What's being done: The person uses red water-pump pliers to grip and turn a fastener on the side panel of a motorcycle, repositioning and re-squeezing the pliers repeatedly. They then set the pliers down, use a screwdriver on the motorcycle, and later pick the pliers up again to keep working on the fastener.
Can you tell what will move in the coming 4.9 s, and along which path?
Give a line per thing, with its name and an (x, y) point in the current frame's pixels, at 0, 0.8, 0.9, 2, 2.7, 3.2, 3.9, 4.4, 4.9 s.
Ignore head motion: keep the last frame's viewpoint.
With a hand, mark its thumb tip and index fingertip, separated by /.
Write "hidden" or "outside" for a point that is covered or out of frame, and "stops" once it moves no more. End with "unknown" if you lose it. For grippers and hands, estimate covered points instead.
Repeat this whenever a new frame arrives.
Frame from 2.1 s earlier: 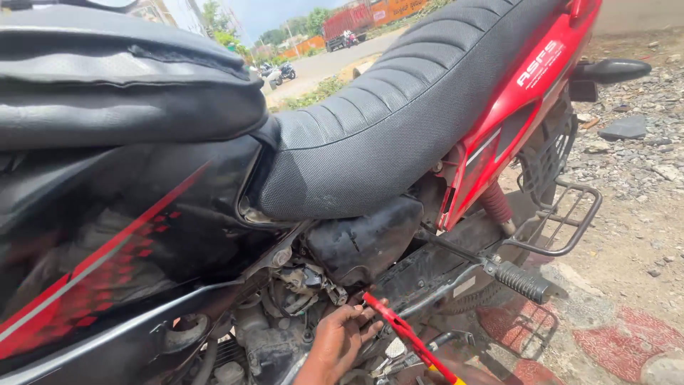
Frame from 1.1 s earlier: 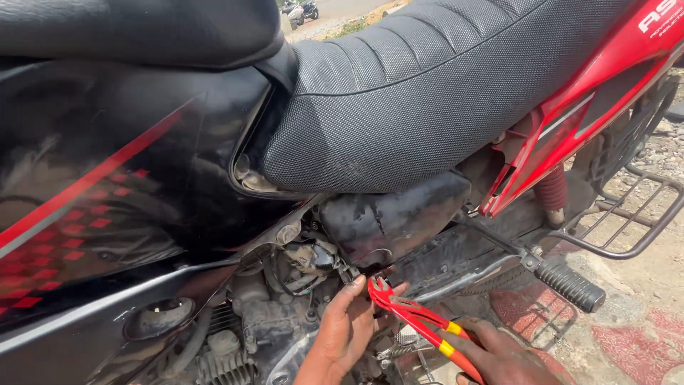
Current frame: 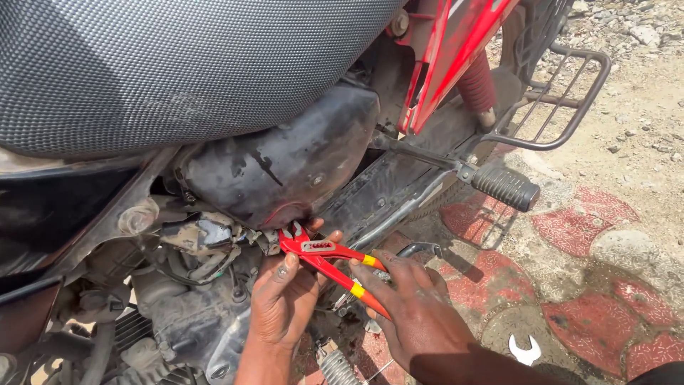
red water-pump pliers: (336, 267) (350, 262) (353, 259) (379, 255) (375, 256) (373, 254) (374, 252) (381, 244) (375, 243)
left hand: (290, 254)/(306, 221) (312, 248)/(328, 224) (316, 245)/(328, 217) (341, 240)/(341, 214) (389, 220)/(393, 237) (407, 227)/(399, 239) (407, 230)/(400, 243) (408, 243)/(399, 237) (409, 241)/(398, 221)
right hand: (378, 319)/(353, 258) (386, 315)/(365, 257) (390, 311)/(373, 260) (408, 297)/(418, 249) (430, 309)/(443, 263) (418, 307)/(435, 279) (439, 297)/(442, 266) (450, 284)/(445, 249) (432, 281)/(429, 238)

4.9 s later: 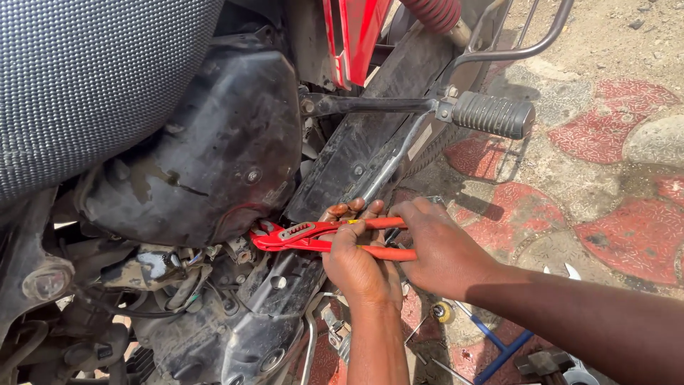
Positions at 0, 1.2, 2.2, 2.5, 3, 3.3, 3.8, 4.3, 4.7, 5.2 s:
left hand: (359, 228)/(346, 208) (361, 241)/(341, 216) (357, 239)/(346, 212) (358, 235)/(345, 217) (345, 215)/(352, 211) (337, 201)/(345, 221) (334, 198)/(345, 206) (312, 214)/(338, 198) (308, 216)/(338, 211) (306, 217)/(331, 210)
right hand: (401, 262)/(391, 215) (393, 279)/(385, 225) (412, 284)/(400, 220) (407, 278)/(395, 218) (398, 271)/(401, 231) (389, 269)/(395, 228) (406, 247)/(401, 209) (402, 255)/(393, 196) (402, 252)/(389, 196) (404, 257)/(390, 201)

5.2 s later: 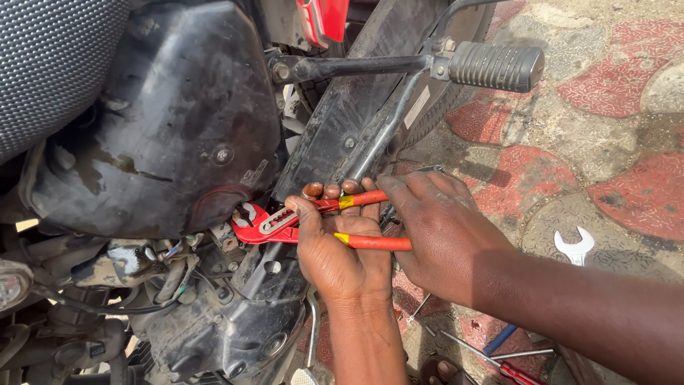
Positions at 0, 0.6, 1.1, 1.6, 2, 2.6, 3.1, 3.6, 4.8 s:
red water-pump pliers: (314, 221) (303, 221) (296, 222) (303, 225) (304, 226) (308, 225) (310, 226) (310, 221) (316, 216)
left hand: (287, 198)/(316, 188) (302, 185)/(317, 210) (302, 189)/(309, 209) (311, 186)/(314, 203) (274, 206)/(306, 198) (268, 197)/(299, 206) (313, 182)/(325, 195) (325, 179)/(323, 194) (340, 183)/(332, 190)
right hand: (403, 238)/(385, 173) (397, 233)/(383, 178) (367, 253)/(371, 198) (372, 252)/(377, 206) (386, 248)/(365, 192) (389, 271)/(376, 191) (388, 250)/(395, 209) (395, 240)/(395, 187) (379, 254)/(391, 197)

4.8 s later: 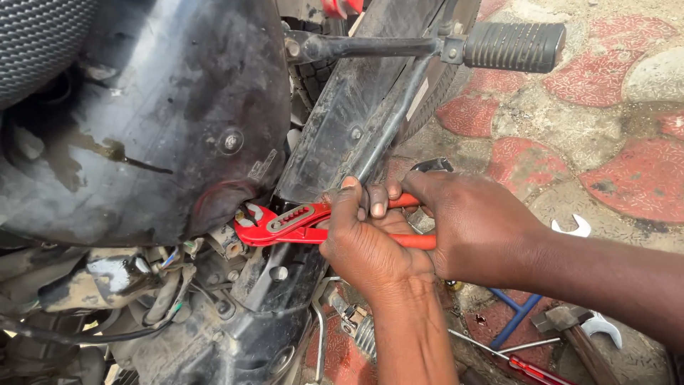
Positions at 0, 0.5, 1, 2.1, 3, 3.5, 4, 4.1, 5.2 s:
red water-pump pliers: (325, 224) (323, 229) (323, 231) (320, 224) (305, 223) (311, 233) (306, 221) stops
left hand: (351, 183)/(344, 192) (288, 213)/(329, 194) (286, 220)/(316, 174) (279, 210)/(307, 163) (303, 184)/(328, 211) (327, 194)/(326, 207) (310, 176)/(322, 201) (326, 184)/(333, 206) (319, 181)/(313, 193)
right hand: (399, 262)/(405, 198) (414, 246)/(392, 166) (429, 252)/(399, 170) (434, 237)/(396, 159) (411, 228)/(393, 183) (378, 268)/(393, 223) (412, 215)/(401, 181) (390, 242)/(399, 205) (415, 222)/(400, 177)

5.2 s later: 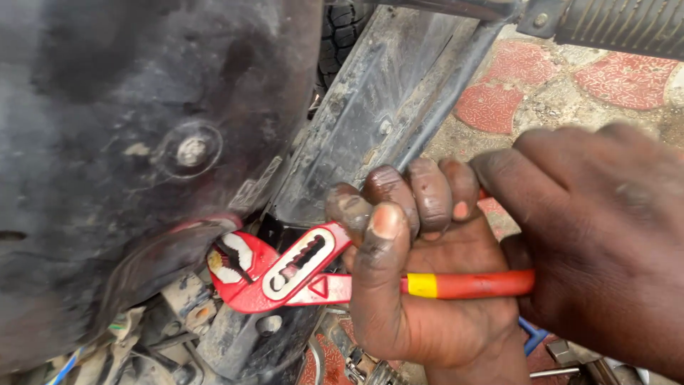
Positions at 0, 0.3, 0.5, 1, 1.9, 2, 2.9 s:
left hand: (394, 215)/(373, 232) (394, 207)/(392, 215) (397, 215)/(392, 227) (367, 234)/(379, 259) (316, 219)/(352, 250) (318, 225)/(356, 254) (394, 219)/(380, 238)
right hand: (501, 263)/(490, 194) (481, 298)/(477, 226) (488, 302)/(481, 239) (507, 287)/(485, 213) (494, 301)/(469, 187) (495, 301)/(468, 193) (462, 305)/(457, 244)

